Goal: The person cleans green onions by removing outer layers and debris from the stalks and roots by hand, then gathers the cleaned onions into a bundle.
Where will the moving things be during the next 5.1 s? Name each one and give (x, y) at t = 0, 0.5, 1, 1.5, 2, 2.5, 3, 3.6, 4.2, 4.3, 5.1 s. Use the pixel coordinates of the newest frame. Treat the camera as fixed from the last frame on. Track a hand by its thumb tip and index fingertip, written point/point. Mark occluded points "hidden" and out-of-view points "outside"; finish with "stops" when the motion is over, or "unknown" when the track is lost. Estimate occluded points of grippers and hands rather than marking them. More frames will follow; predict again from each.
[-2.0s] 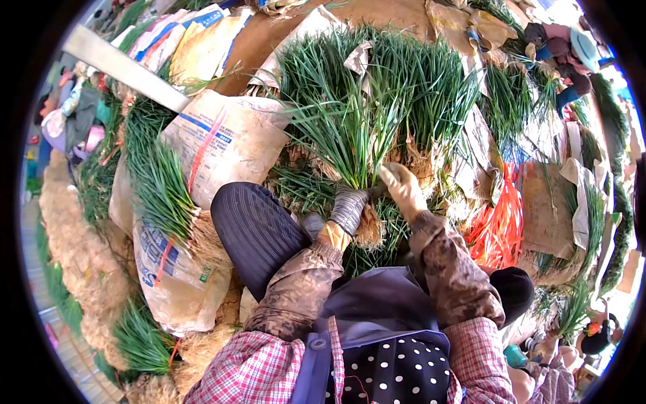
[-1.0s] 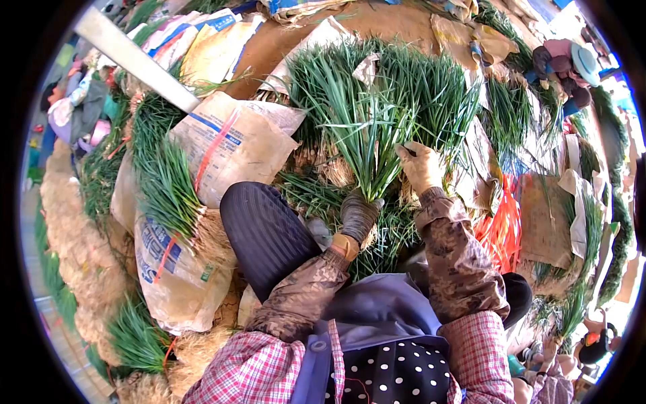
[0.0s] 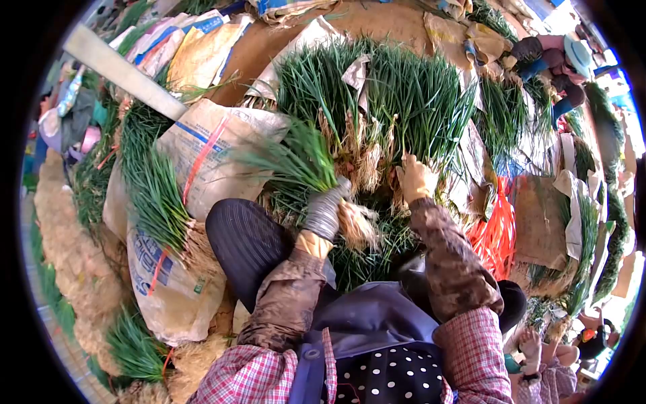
bunch of green onions: (311, 174) (343, 167) (354, 169) (358, 174) (360, 176) (372, 174) (360, 253) (328, 178) (370, 192) (368, 192) (367, 176)
left hand: (344, 179)/(341, 186) (375, 197)/(370, 197) (378, 210)/(372, 205) (385, 212)/(377, 208) (385, 216)/(379, 207) (382, 229)/(373, 214) (356, 308)/(361, 290) (355, 205)/(358, 192) (393, 232)/(384, 229) (388, 232)/(379, 227) (391, 213)/(381, 211)
right hand: (399, 171)/(410, 170) (379, 213)/(378, 213) (388, 206)/(392, 210) (403, 203)/(408, 206) (389, 188)/(388, 187) (389, 212)/(399, 187) (409, 185)/(406, 178) (437, 167)/(441, 169) (394, 217)/(394, 216) (394, 222)/(395, 220) (402, 211)/(405, 212)

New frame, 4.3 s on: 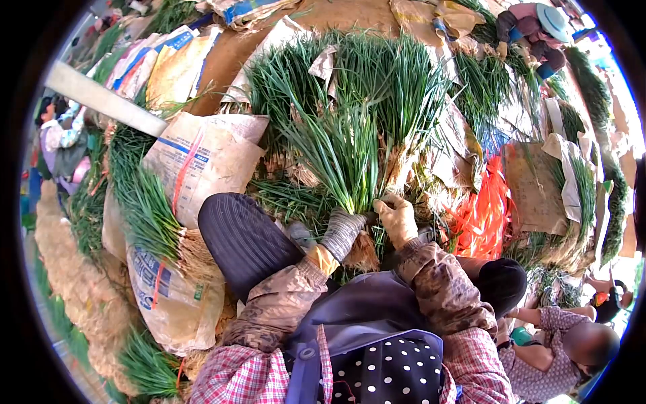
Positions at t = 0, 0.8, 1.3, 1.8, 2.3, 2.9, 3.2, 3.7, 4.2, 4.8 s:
bunch of green onions: (346, 177) (343, 161) (345, 161) (336, 155) (344, 166) (342, 161) (340, 159) (345, 166) (346, 159) (343, 159)
left hand: (371, 214)/(362, 210) (371, 195)/(363, 194) (367, 199)/(364, 195) (364, 194)/(356, 192) (369, 201)/(364, 197) (369, 197)/(367, 186) (368, 195)/(365, 191) (370, 203)/(362, 204) (361, 200)/(350, 195) (368, 198)/(367, 192)
right hand: (376, 203)/(376, 201) (381, 191)/(385, 192) (370, 188)/(372, 188) (391, 155)/(399, 161) (380, 184)/(381, 183) (415, 142)/(422, 143) (403, 156)/(406, 160) (372, 187)/(373, 183) (378, 201)/(380, 202) (400, 176)/(401, 175)

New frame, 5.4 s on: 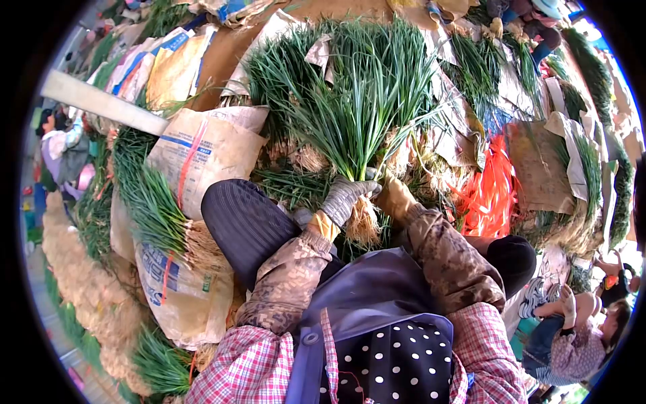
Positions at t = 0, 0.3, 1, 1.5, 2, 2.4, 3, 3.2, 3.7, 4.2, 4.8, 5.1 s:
bunch of green onions: (349, 146) (341, 144) (347, 145) (347, 145) (350, 148) (350, 146) (340, 138) (341, 136) (343, 144) stops
left hand: (376, 185)/(374, 173) (371, 179)/(368, 172) (373, 179)/(370, 178) (370, 180)/(371, 179) (368, 182)/(374, 184) (365, 179)/(378, 178) (370, 174)/(371, 163) (369, 173)/(367, 166) (372, 174)/(366, 169) (370, 182)/(366, 175) (371, 182)/(370, 181) (368, 174)/(370, 175)
right hand: (379, 167)/(364, 169) (377, 172)/(368, 165) (374, 166)/(375, 167) (372, 160)/(373, 162) (383, 170)/(382, 161) (378, 161)/(374, 159) (405, 136)/(411, 133) (402, 135)/(404, 135) (375, 170)/(369, 173) (378, 144)/(371, 147) (384, 152)/(380, 146) (374, 159)/(369, 160)

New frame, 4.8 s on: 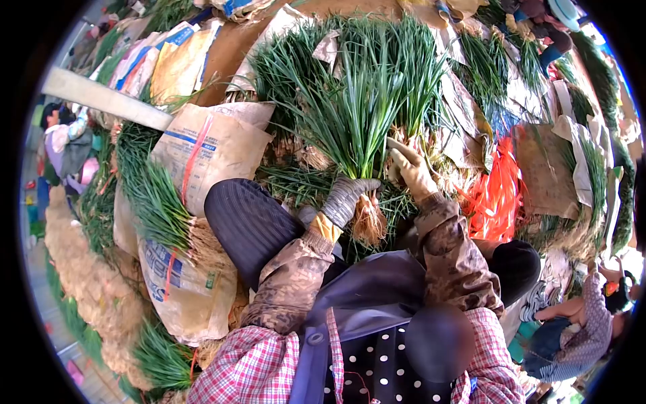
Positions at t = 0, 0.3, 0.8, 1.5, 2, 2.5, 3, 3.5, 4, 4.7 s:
bunch of green onions: (355, 146) (351, 145) (355, 146) (345, 142) (358, 146) (346, 143) (341, 140) (348, 144) (341, 141) (343, 141)
single green onion: hidden hidden hidden hidden hidden (412, 123) (386, 124) hidden hidden hidden
left hand: (379, 184)/(378, 182) (376, 176)/(378, 176) (376, 183)/(368, 186) (375, 175)/(372, 171) (386, 182)/(381, 178) (376, 179)/(367, 172) (376, 175)/(374, 169) (373, 176)/(370, 172) (369, 173)/(369, 170) (369, 171)/(368, 171)
right hand: (393, 153)/(389, 146) (382, 159)/(377, 161) (378, 180)/(381, 174) (409, 152)/(415, 153) (385, 160)/(382, 158) (394, 161)/(405, 164) (392, 177)/(396, 176) (378, 150)/(374, 150) (392, 184)/(394, 172) (382, 157)/(380, 162)

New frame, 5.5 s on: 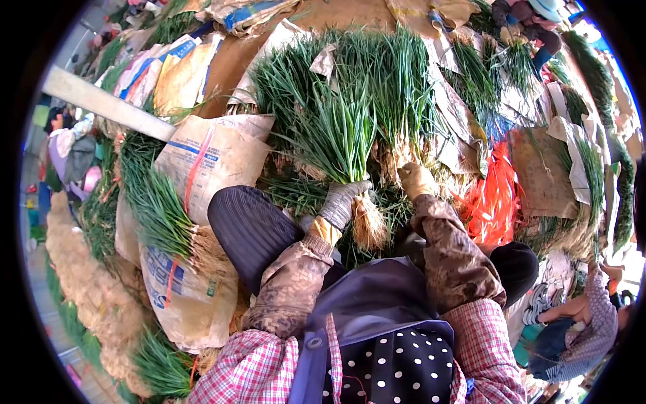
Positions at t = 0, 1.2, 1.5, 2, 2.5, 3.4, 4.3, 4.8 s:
bunch of green onions: (343, 151) (345, 151) (350, 149) (352, 153) (353, 155) (255, 132) (325, 143) (321, 144)
left hand: (366, 182)/(367, 182) (368, 181)/(371, 178) (370, 182)/(377, 180) (376, 188)/(377, 179) (378, 187)/(385, 186) (276, 156)/(286, 109) (352, 173)/(356, 170) (353, 172)/(356, 165)
right hand: (402, 172)/(409, 168) (381, 165)/(375, 166) (374, 180)/(374, 175) (421, 185)/(426, 187) (389, 190)/(380, 194) (385, 167)/(390, 170) (372, 153)/(370, 159) (362, 169)/(361, 170)

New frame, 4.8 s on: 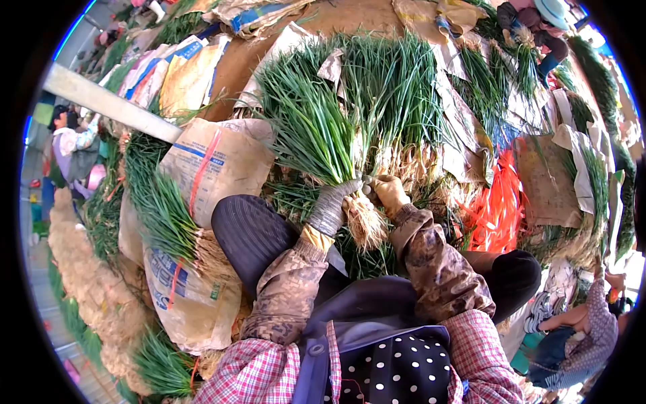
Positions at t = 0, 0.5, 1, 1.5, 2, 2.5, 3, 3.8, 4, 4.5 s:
bunch of green onions: (328, 154) (335, 155) (336, 152) (333, 152) (338, 156) (335, 155) (336, 157) (342, 156) (341, 156) (342, 161)
left hand: (359, 182)/(363, 175) (360, 181)/(364, 176) (359, 181)/(361, 184) (356, 182)/(361, 179) (361, 190)/(360, 193) (357, 186)/(363, 185) (355, 183)/(366, 182) (362, 189)/(362, 191) stops
right hand: (368, 178)/(367, 178) (380, 157)/(391, 161) (378, 186)/(375, 186) (388, 152)/(394, 146) (362, 168)/(367, 175) (371, 201)/(373, 197) (372, 191)/(373, 185) (368, 171)/(368, 175) (369, 165)/(365, 174) (383, 157)/(375, 165)

